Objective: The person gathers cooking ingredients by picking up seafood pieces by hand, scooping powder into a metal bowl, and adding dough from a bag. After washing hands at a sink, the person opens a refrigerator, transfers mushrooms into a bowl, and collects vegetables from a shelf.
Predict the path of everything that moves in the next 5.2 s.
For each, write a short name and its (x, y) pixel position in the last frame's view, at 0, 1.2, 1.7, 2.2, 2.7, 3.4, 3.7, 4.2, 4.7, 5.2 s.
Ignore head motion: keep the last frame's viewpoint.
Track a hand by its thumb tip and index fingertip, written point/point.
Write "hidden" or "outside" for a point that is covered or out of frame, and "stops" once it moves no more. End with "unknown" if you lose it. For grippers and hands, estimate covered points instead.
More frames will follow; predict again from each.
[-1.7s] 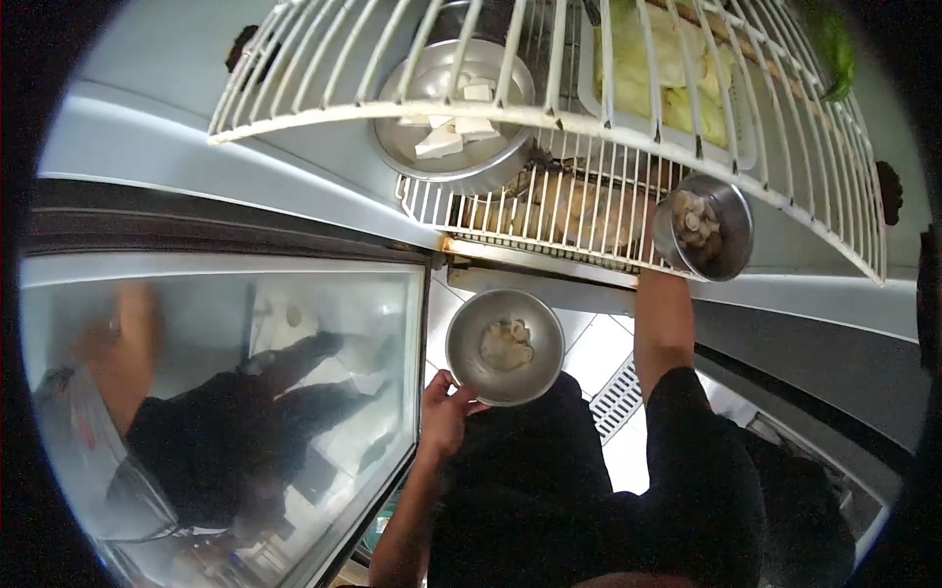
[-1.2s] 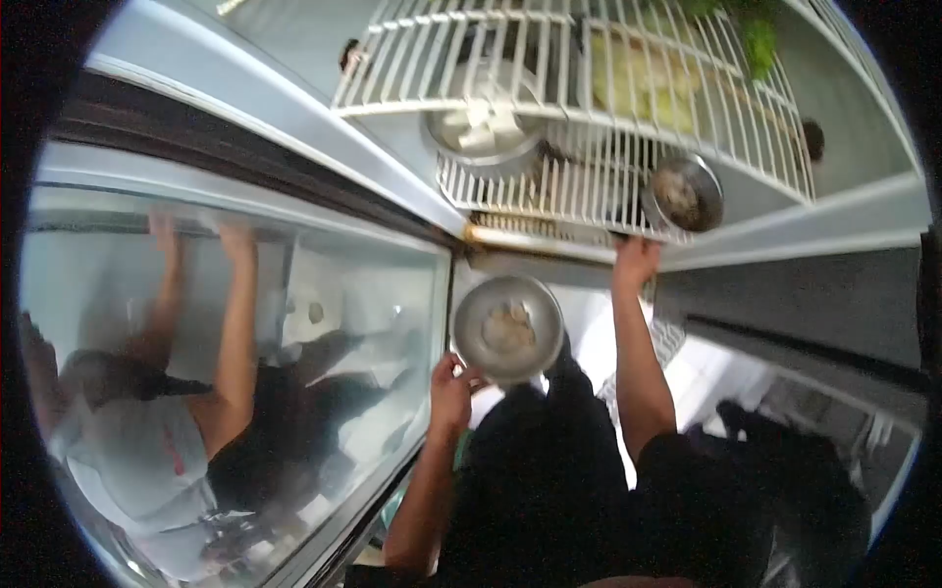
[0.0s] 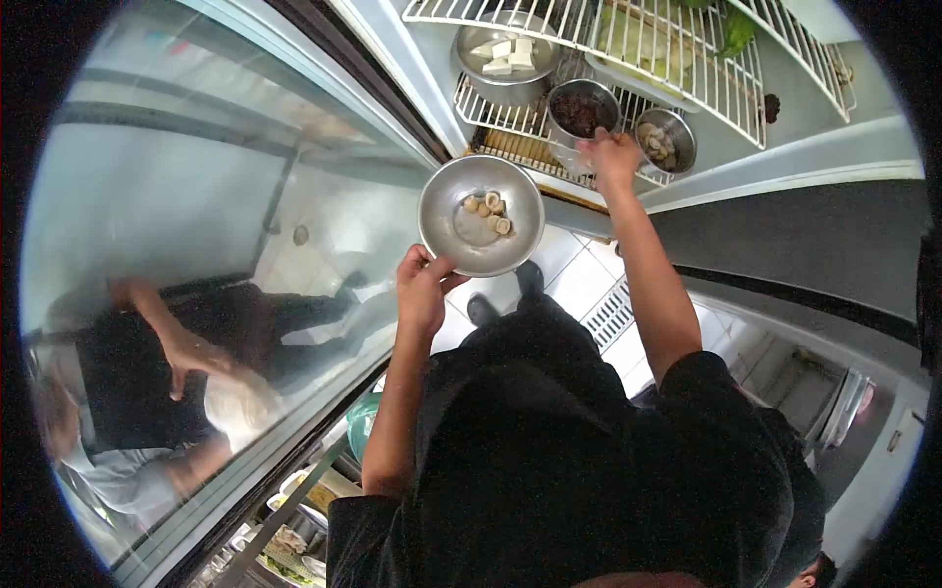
shallow steel mixing bowl: (481, 216) (486, 204) (499, 199) (498, 195) (507, 193) (515, 190) (525, 189) (521, 183) (474, 201) (479, 199)
steel cup of dark mushrooms: (583, 115) (551, 114) stops
dark mushroom pieces: hidden hidden hidden hidden (574, 101) (547, 162) (541, 170) hidden hidden hidden
left hand: (450, 257)/(441, 258) (455, 245)/(445, 245) (468, 240)/(452, 242) (467, 233)/(458, 234) (474, 229)/(459, 230) (483, 225)/(471, 225) (491, 223)/(481, 224) (491, 219)/(476, 221) (444, 241)/(434, 244) (454, 240)/(439, 245)
right hand: (600, 130)/(598, 135) (583, 111)/(572, 98) (546, 120)/(540, 109) (558, 99)/(561, 94) (578, 100)/(566, 90) (563, 162)/(545, 147) (554, 177)/(549, 157) (537, 141)/(539, 134) (570, 108)/(565, 99) (564, 97)/(557, 90)

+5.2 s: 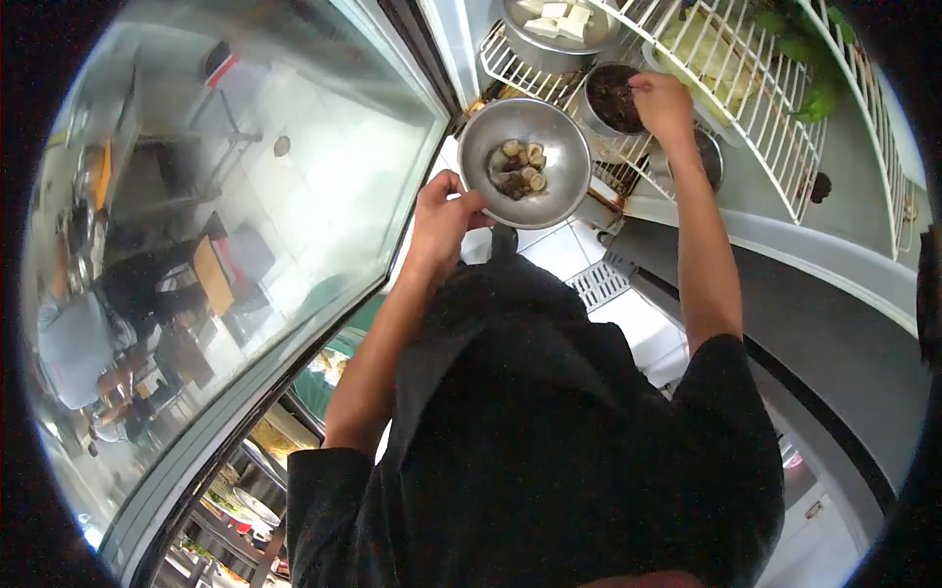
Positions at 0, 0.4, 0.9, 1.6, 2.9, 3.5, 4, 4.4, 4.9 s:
shallow steel mixing bowl: (524, 163) (546, 168) (546, 162) (536, 167) (535, 179) (537, 176) (546, 182) (540, 178) (547, 174)
dark mushroom pieces: hidden hidden (634, 93) (551, 142) hidden hidden hidden hidden hidden
left hand: (486, 195)/(469, 195) (502, 193)/(486, 193) (506, 186)/(491, 186) (502, 194)/(485, 193) (496, 208)/(476, 211) (497, 207)/(481, 208) (504, 212)/(487, 211) (501, 208)/(483, 206) (506, 203)/(484, 204)
right hand: (635, 90)/(629, 80) (625, 90)/(622, 87) (658, 90)/(655, 89) (554, 152)/(544, 128) (614, 94)/(620, 88) (650, 89)/(636, 81) (605, 86)/(605, 80) (642, 86)/(637, 77) (656, 82)/(647, 71)

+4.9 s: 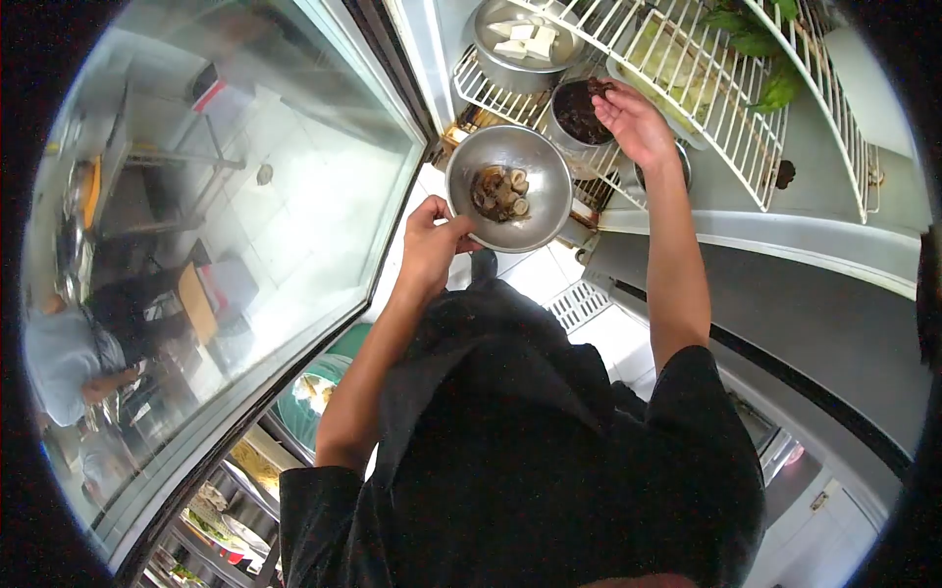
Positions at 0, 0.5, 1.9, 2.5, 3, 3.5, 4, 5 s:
shallow steel mixing bowl: (509, 188) (509, 186) (511, 181) (514, 177) (471, 187) (495, 198) (461, 320) (405, 396)
dark mushroom pieces: hidden hidden hidden hidden (589, 110) (558, 145) (491, 289) hidden
left hand: (472, 218)/(451, 220) (473, 215)/(454, 216) (476, 210)/(459, 212) (479, 204)/(462, 206) (442, 219)/(427, 223) (467, 230)/(452, 234) (445, 350)/(434, 353) (414, 422)/(411, 427)
right hand: (614, 93)/(605, 83) (605, 93)/(600, 88) (584, 92)/(589, 92) (583, 121)/(583, 108) (597, 104)/(594, 100) (580, 131)/(572, 123) (514, 292)/(491, 273) (463, 302)/(461, 300)

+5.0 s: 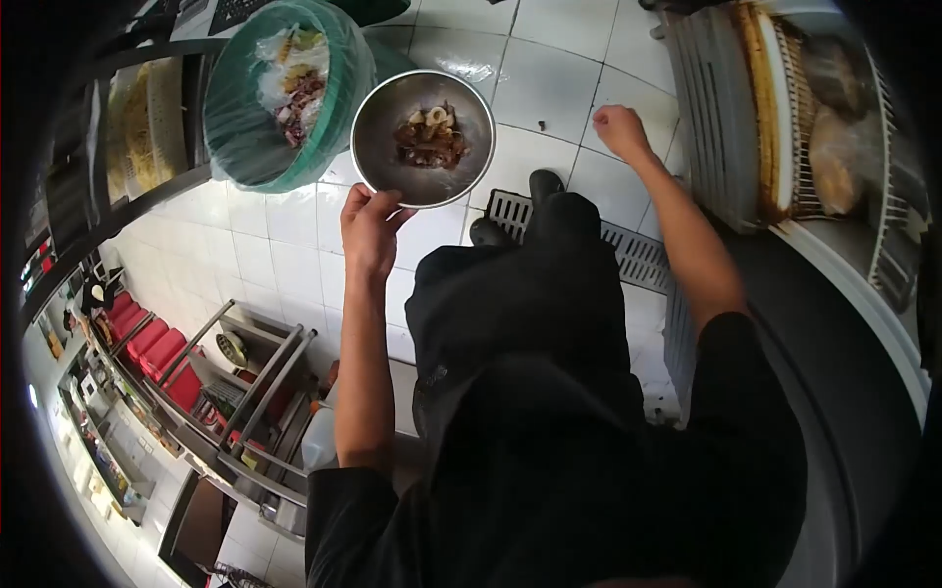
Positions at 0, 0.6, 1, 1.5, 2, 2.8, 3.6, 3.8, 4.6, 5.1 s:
shallow steel mixing bowl: (422, 138) (430, 108) (443, 118) (505, 163) (538, 42) (815, 51) (783, 96) (767, 103) (811, 95) (783, 97)
left hand: (393, 192)/(380, 193) (415, 146)/(409, 145) (423, 155)/(416, 156) (440, 243)/(410, 250) (400, 226)/(356, 181) (764, 30)/(749, 1) (746, 98)/(741, 87) (728, 106)/(723, 91) (770, 104)/(765, 86) (682, 99)/(679, 60)
right hand: (599, 121)/(596, 117) (533, 121)/(535, 118) (550, 79)/(551, 77) (874, 143)/(875, 140) (900, 274)/(907, 279) unknown

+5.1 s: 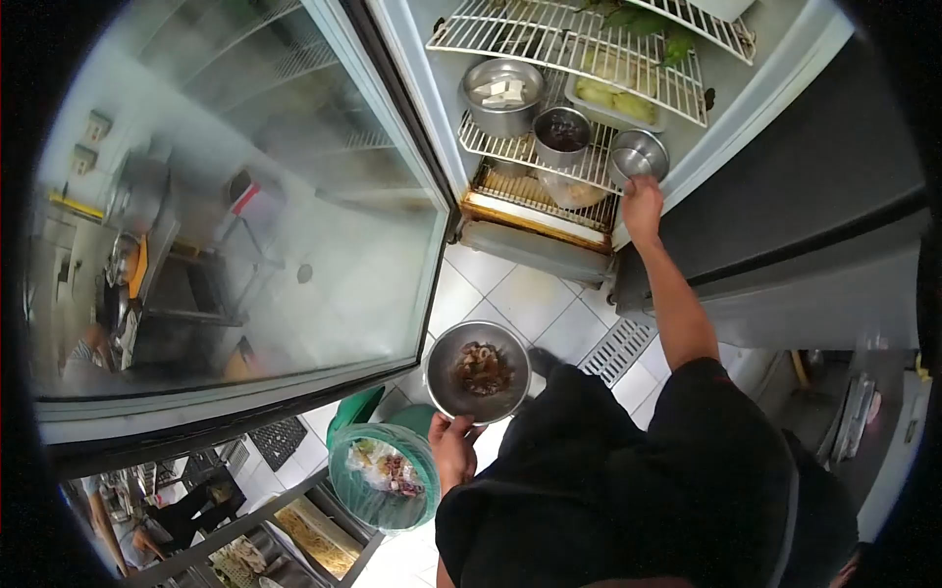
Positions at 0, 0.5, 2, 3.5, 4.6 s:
shallow steel mixing bowl: (477, 372) (474, 362) (477, 354) (466, 374) outside
empty steel cup: (637, 159) (633, 155) (634, 153) (485, 292) (388, 492)
left hand: (466, 416)/(458, 414) (470, 410)/(461, 410) (473, 404)/(463, 401) (485, 422)/(479, 428) outside
right hand: (632, 185)/(633, 178) (619, 177)/(628, 151) (580, 155)/(586, 141) (500, 295)/(504, 290) (382, 470)/(383, 462)

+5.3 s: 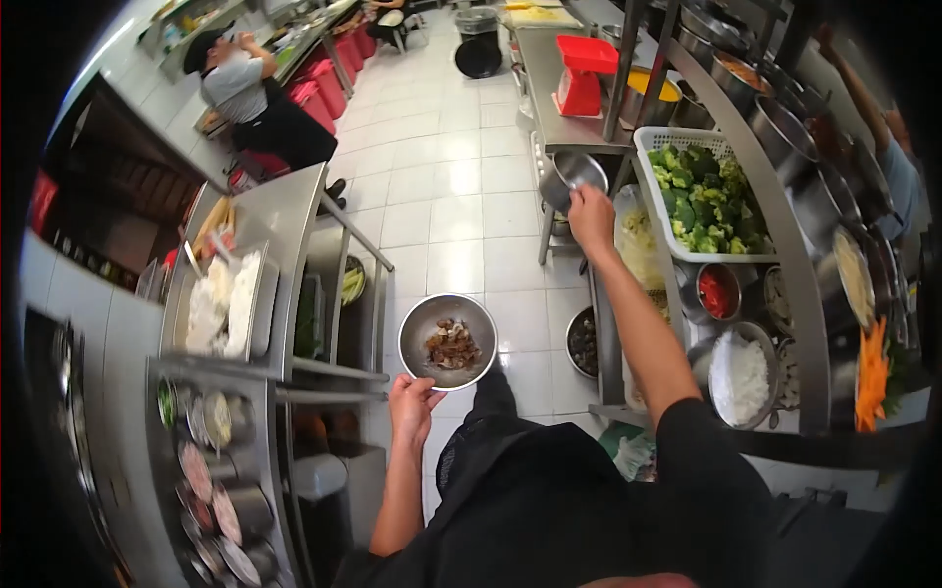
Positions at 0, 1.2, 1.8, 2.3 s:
shallow steel mixing bowl: (447, 341) (630, 194) (831, 157) (900, 185)
empty steel cup: (573, 181) (613, 71) hidden hidden
left hand: (430, 378)/(419, 379) (580, 157)/(585, 153) (772, 71)/(778, 78) (870, 129)/(867, 132)
right hand: (577, 194)/(578, 198) (863, 498)/(868, 492) (899, 345)/(899, 329) unknown

